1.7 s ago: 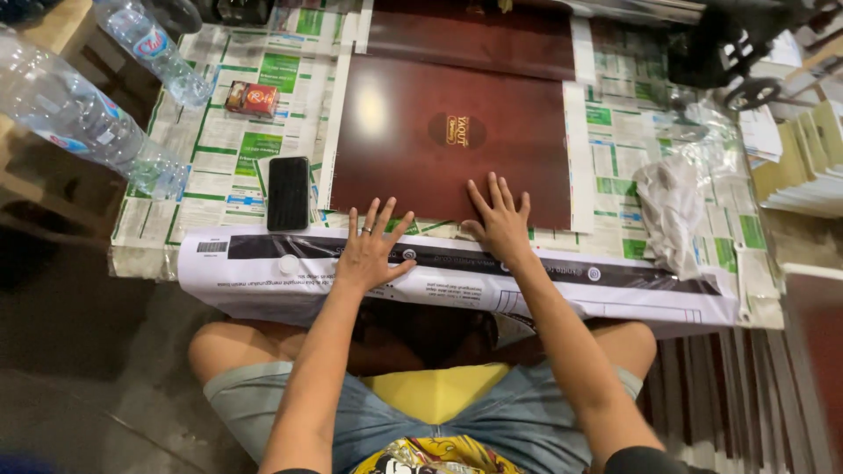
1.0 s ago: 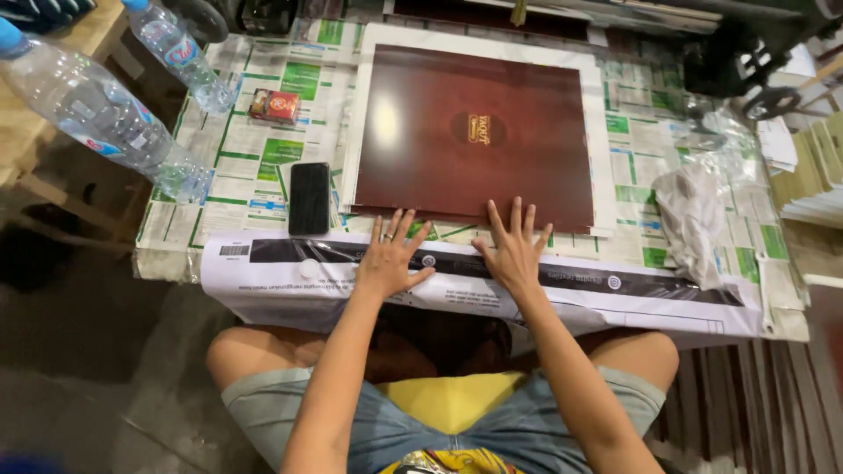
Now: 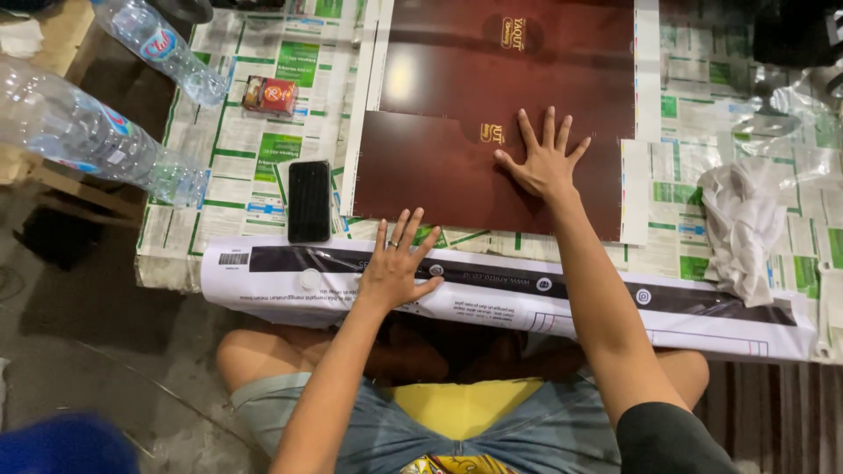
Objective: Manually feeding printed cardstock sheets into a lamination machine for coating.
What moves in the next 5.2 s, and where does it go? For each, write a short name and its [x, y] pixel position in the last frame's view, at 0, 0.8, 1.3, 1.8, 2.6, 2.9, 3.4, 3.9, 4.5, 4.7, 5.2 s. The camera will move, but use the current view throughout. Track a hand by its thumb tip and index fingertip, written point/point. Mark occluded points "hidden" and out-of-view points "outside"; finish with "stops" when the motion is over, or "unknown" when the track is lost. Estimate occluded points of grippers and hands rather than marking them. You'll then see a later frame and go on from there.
maroon printed cardstock sheet: [507, 46] [522, 29] [522, 29] hidden hidden hidden hidden hidden hidden hidden hidden
maroon printed cardstock sheet: [493, 176] [493, 176] [503, 155] [503, 113] [515, 48] [511, 33] outside outside hidden hidden hidden
maroon printed cardstock sheet: hidden hidden [490, 186] [490, 186] [490, 186] [490, 186] [490, 186] [498, 120] [505, 127] [507, 107] [510, 59]
left hand: [440, 281]/[438, 227] [438, 282]/[436, 231] [442, 273]/[426, 213] stops
right hand: [495, 156]/[524, 112] [485, 241]/[505, 186] [512, 216]/[514, 194] [492, 217]/[515, 173] [498, 161]/[523, 118] [494, 144]/[520, 100] [491, 167]/[518, 122] [505, 211]/[508, 172] [495, 241]/[512, 203] [494, 222]/[515, 180] [495, 174]/[520, 129]

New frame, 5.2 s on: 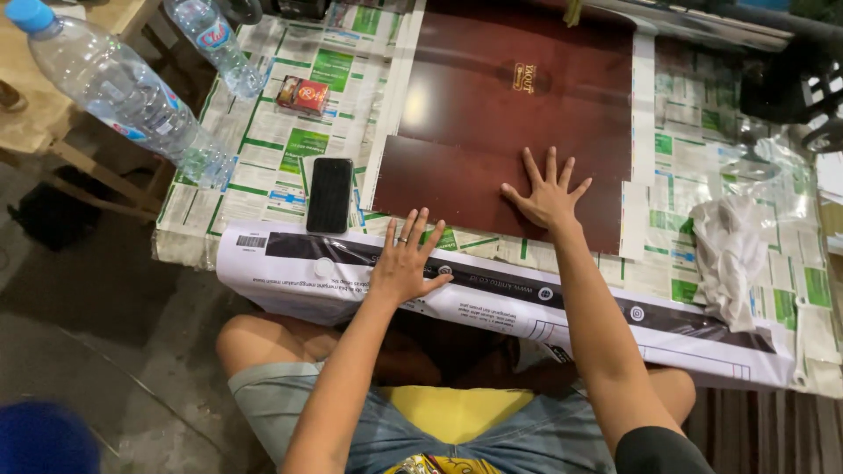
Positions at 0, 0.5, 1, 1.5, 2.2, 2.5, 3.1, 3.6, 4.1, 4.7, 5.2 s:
maroon printed cardstock sheet: [523, 86] [519, 74] [524, 52] [521, 42] hidden hidden hidden hidden hidden hidden hidden
maroon printed cardstock sheet: [499, 195] [499, 195] [499, 195] [499, 195] [497, 154] [526, 120] [538, 72] [535, 58] [534, 31] [534, 31] hidden
maroon printed cardstock sheet: hidden hidden hidden hidden hidden [512, 188] [512, 188] [512, 188] [512, 188] [514, 131] [517, 125]
right hand: [502, 190]/[526, 150] [501, 175]/[525, 137] [499, 161]/[528, 122] [504, 232]/[519, 187] [500, 237]/[517, 204] [501, 214]/[525, 179] [509, 173]/[533, 140] [508, 146]/[535, 115] [485, 239]/[517, 187] [524, 204]/[530, 181] [503, 231]/[525, 194]

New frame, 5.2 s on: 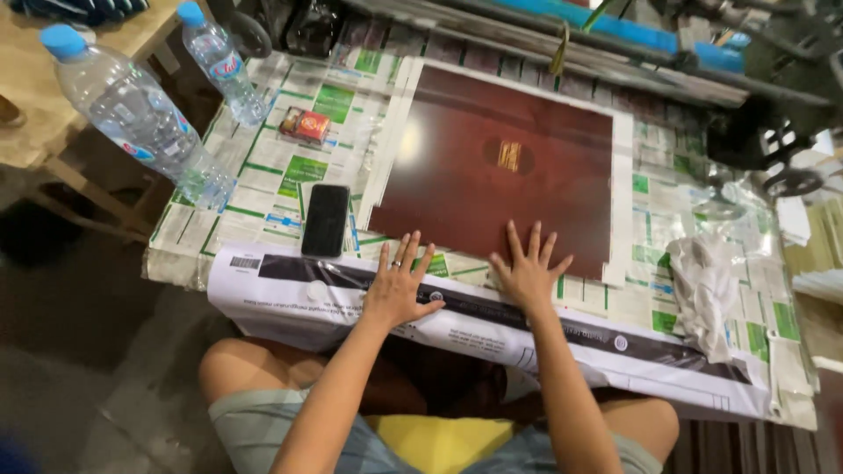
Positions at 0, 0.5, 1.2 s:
maroon printed cardstock sheet: [507, 159] [512, 122] [515, 100]
right hand: [491, 259]/[511, 224] [496, 216]/[516, 184] [494, 190]/[514, 158]

